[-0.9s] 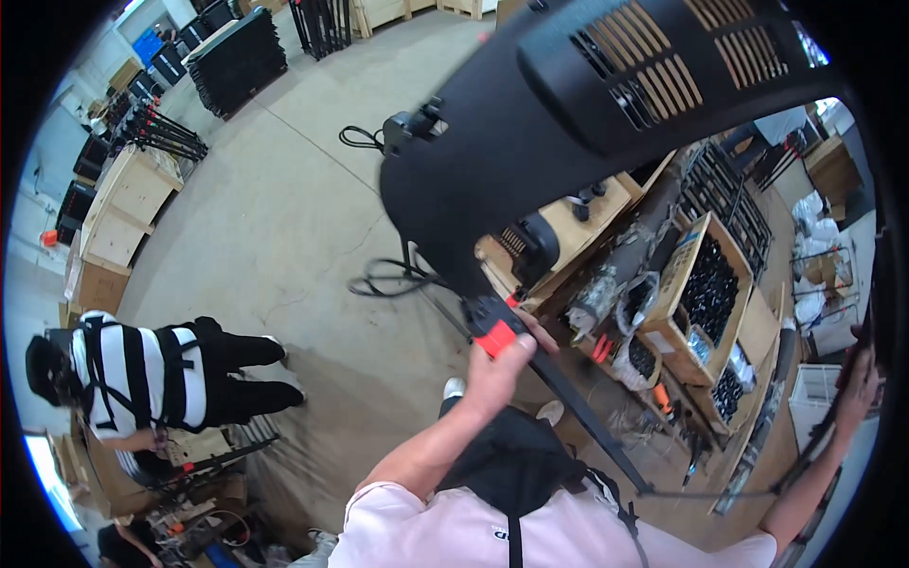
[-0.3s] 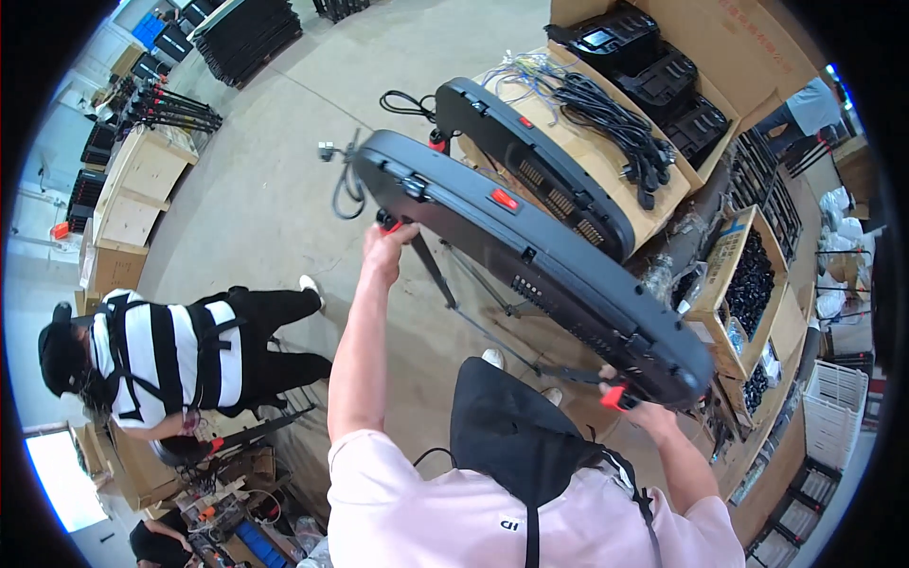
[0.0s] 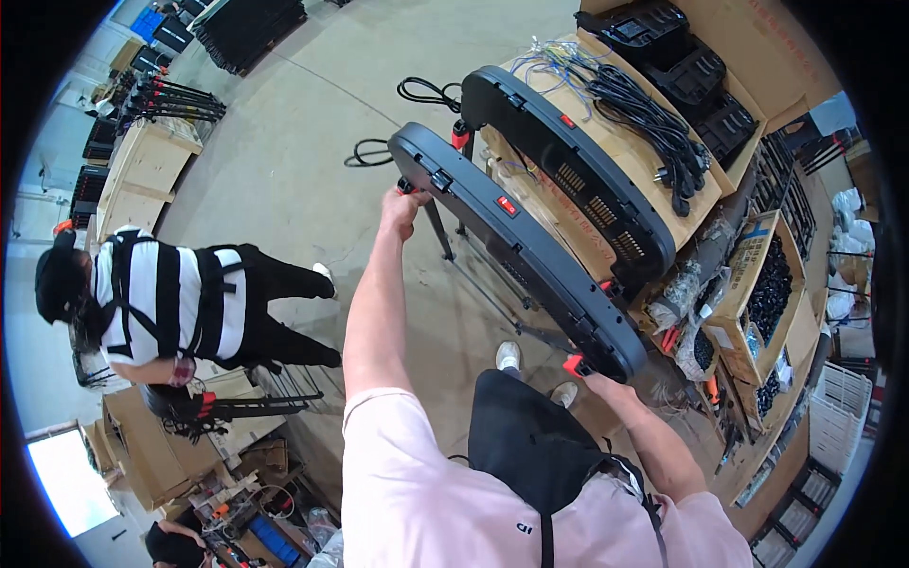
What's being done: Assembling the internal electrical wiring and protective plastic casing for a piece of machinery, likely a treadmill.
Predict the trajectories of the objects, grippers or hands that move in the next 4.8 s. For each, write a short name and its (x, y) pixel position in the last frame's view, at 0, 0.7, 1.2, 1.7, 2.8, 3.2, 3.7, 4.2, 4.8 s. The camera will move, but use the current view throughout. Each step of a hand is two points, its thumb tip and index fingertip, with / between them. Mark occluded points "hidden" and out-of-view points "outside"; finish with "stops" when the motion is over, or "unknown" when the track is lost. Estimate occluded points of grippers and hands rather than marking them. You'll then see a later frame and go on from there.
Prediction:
black treadmill console with handlebar frame: (514, 248) (530, 203) (530, 203) (530, 203) (530, 203) (530, 203) (530, 203) (530, 203) hidden
left hand: (429, 198)/(426, 187) (435, 196)/(416, 192) (502, 350)/(497, 353) (553, 334)/(550, 330) (623, 431)/(616, 422) (626, 437)/(620, 430) (684, 526)/(682, 520) (723, 516)/(720, 512) (743, 429)/(737, 425)
right hand: (582, 365)/(580, 347) (590, 340)/(595, 340) (609, 412)/(612, 415) (720, 442)/(714, 445) (609, 531)/(607, 529) (630, 535)/(626, 535) outside/(610, 567) (652, 552)/(649, 552) (736, 502)/(734, 503)

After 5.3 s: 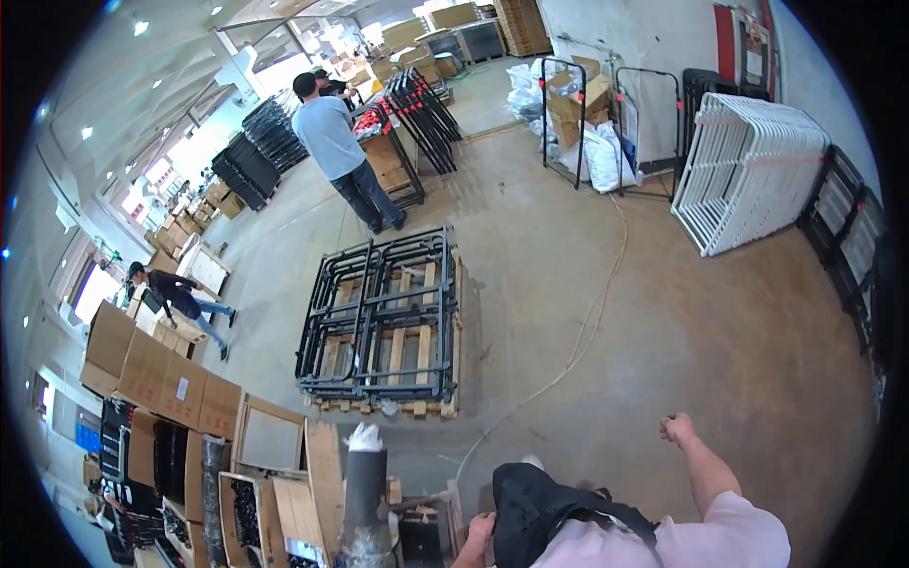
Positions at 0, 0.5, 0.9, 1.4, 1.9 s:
left hand: (491, 519)/(491, 522) (474, 362)/(471, 370) (471, 276)/(469, 286) (469, 272)/(467, 276) (447, 174)/(447, 181)
right hand: (661, 422)/(659, 427) (640, 409)/(641, 411) (592, 314)/(591, 317) (559, 170)/(560, 174) (568, 204)/(571, 206)

